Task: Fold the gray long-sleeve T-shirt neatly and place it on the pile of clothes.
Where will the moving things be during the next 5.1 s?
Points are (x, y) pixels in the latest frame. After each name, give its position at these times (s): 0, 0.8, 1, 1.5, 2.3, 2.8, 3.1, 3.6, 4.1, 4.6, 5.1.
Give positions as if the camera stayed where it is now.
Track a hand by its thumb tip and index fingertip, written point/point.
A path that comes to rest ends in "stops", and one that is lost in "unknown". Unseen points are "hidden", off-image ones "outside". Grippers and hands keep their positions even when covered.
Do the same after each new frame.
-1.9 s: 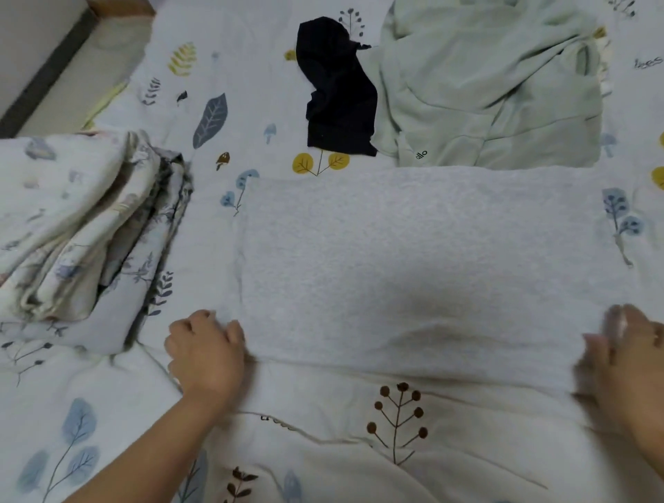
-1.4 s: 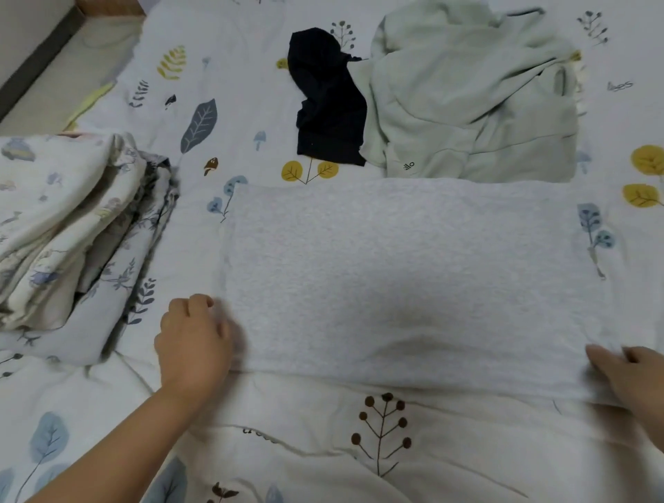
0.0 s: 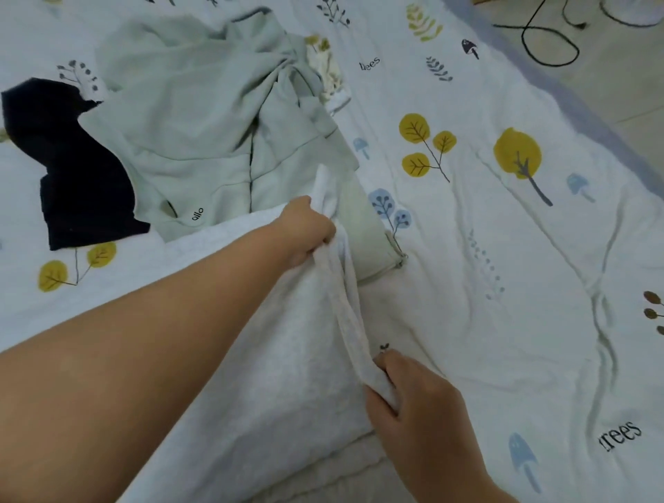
gray long-sleeve T-shirt: (270, 358) (167, 407) (96, 413) (94, 421) (101, 416) (92, 418) (92, 418) (43, 421) (87, 336) (94, 339) (91, 333)
left hand: (327, 233)/(331, 221) (215, 255)/(206, 235) (122, 274)/(117, 257) outside outside (79, 412)/(61, 365) outside/(51, 498) outside outside (20, 357)/outside (0, 351)/outside
right hand: (361, 399)/(368, 383) (199, 501)/(184, 472) outside outside (184, 289)/(192, 290) (120, 408)/(103, 358) outside/(164, 441) (168, 463)/(143, 473) (123, 220)/(143, 210) (141, 325)/(143, 279) (149, 309)/(179, 300)

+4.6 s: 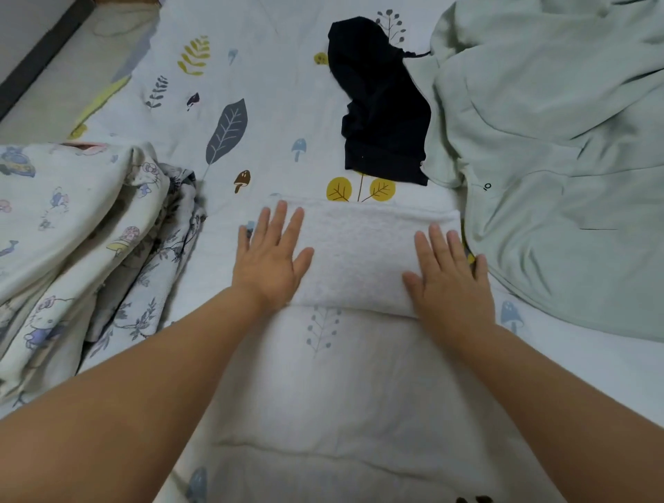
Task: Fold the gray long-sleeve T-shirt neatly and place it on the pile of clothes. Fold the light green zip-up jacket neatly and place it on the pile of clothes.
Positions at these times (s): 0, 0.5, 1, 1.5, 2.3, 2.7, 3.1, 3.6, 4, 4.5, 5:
gray long-sleeve T-shirt: (358, 259) (362, 254) (355, 272) outside outside outside stops
left hand: (306, 246)/(296, 206) (302, 235)/(277, 243) (262, 274)/(262, 256) outside outside outside outside outside unknown
right hand: (406, 268)/(420, 228) (425, 258)/(438, 261) (446, 258)/(448, 245) (160, 105)/(120, 58) outside outside outside outside unknown

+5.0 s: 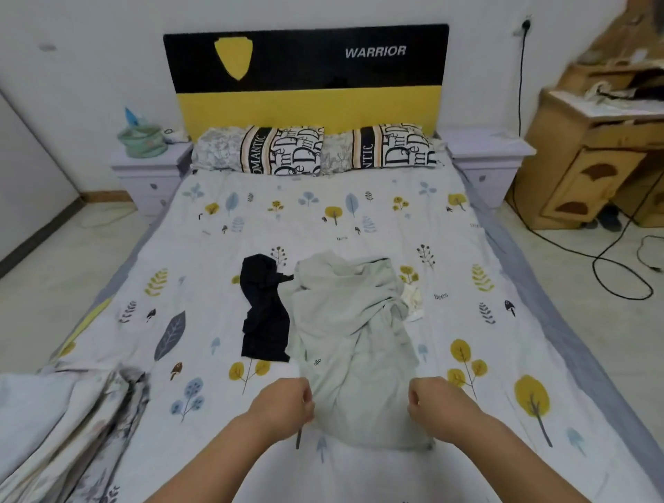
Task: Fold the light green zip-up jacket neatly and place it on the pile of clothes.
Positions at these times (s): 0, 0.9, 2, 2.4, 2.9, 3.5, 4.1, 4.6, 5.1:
light green zip-up jacket: (355, 347) (358, 340) (354, 365) (452, 345) (391, 394) (312, 413) (384, 424) (339, 462) outside
left hand: (311, 394)/(309, 399) (315, 378)/(313, 380) (320, 310)/(325, 296) (383, 331)/(390, 331) (275, 147)/(248, 183) (314, 267)/(272, 264) (150, 280)/(139, 298) outside/(45, 328) unknown
right hand: (412, 395)/(413, 401) (336, 411)/(337, 372) (400, 271)/(382, 270) (576, 90)/(571, 24) outside (381, 253)/(352, 292) (605, 233)/(594, 280) (583, 308)/(616, 354) unknown

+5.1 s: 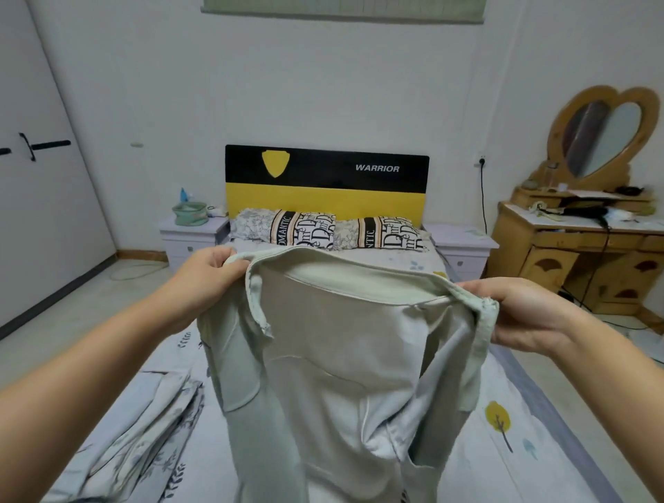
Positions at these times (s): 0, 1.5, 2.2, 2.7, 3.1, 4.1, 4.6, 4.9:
light green zip-up jacket: (342, 384) (322, 451) (331, 432) (335, 448) (336, 448) (334, 452) (329, 475) (328, 482)
left hand: (253, 261)/(246, 278) (276, 358)/(265, 376) (299, 347)/(293, 355) (315, 399)/(308, 390) (315, 368)/(315, 375) (326, 435)/(325, 443) outside/(317, 497) outside
right hand: (455, 304)/(427, 303) (386, 358)/(401, 373) (367, 346)/(372, 353) (365, 398)/(365, 397) (373, 387)/(372, 385) (339, 444)/(343, 449) outside/(354, 502) outside

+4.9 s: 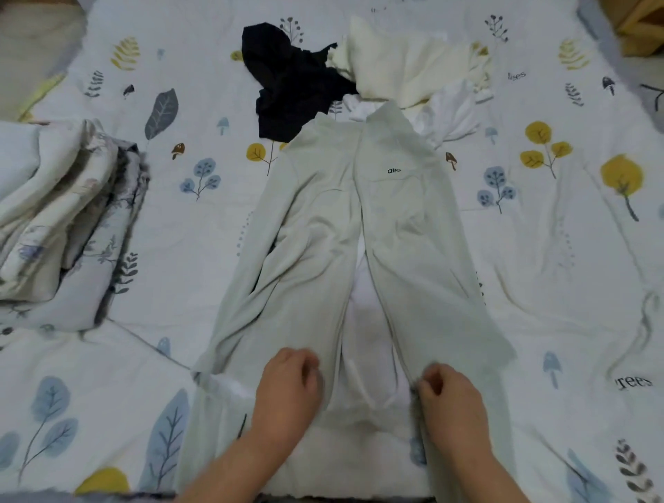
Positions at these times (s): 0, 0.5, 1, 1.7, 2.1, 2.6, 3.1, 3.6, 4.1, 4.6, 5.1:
left hand: (309, 366)/(317, 365) (315, 390)/(317, 416) (369, 371)/(381, 384) (343, 368)/(335, 378) (362, 370)/(370, 380) (370, 373)/(371, 349) (386, 379)/(383, 365) (385, 391)/(389, 392) (374, 381)/(386, 386) (381, 393)/(379, 392) (370, 380)/(373, 381)
right hand: (424, 380)/(424, 388) (410, 380)/(416, 412) (385, 381)/(382, 382) (364, 371)/(369, 376) (385, 408)/(377, 381) (382, 394)/(373, 384) (390, 392)/(381, 384) (384, 394)/(378, 399) (381, 375)/(380, 405) (371, 381)/(385, 389) (379, 280)/(389, 289)

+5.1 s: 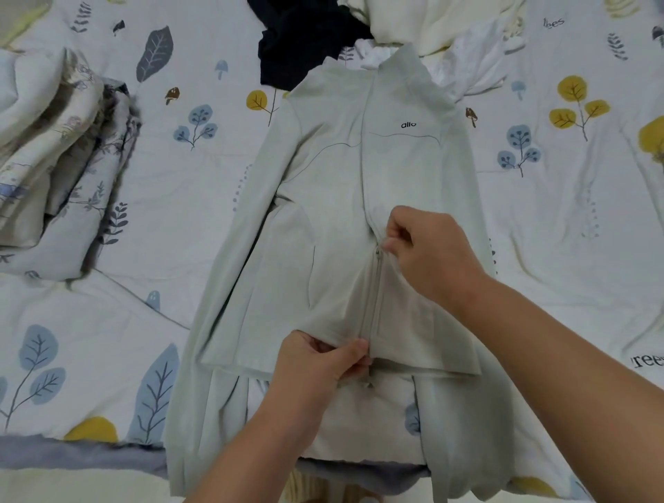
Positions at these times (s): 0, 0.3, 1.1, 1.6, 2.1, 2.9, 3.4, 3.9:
light green zip-up jacket: (358, 223) (356, 227) (364, 221) (364, 209) (362, 184) (360, 190) (355, 199) (356, 184)
left hand: (369, 340)/(372, 340) (355, 328)/(347, 373) (379, 254)/(365, 255) (377, 152)/(363, 170) (365, 182)/(351, 184) (289, 106)/(278, 108) (247, 94)/(244, 102) (275, 45)/(272, 57)
right hand: (384, 235)/(395, 245) (381, 216)/(389, 225) (394, 145)/(398, 149) (368, 114)/(375, 116) (388, 47)/(388, 48) (436, 102)/(454, 98) (466, 96)/(472, 108) (441, 44)/(447, 61)

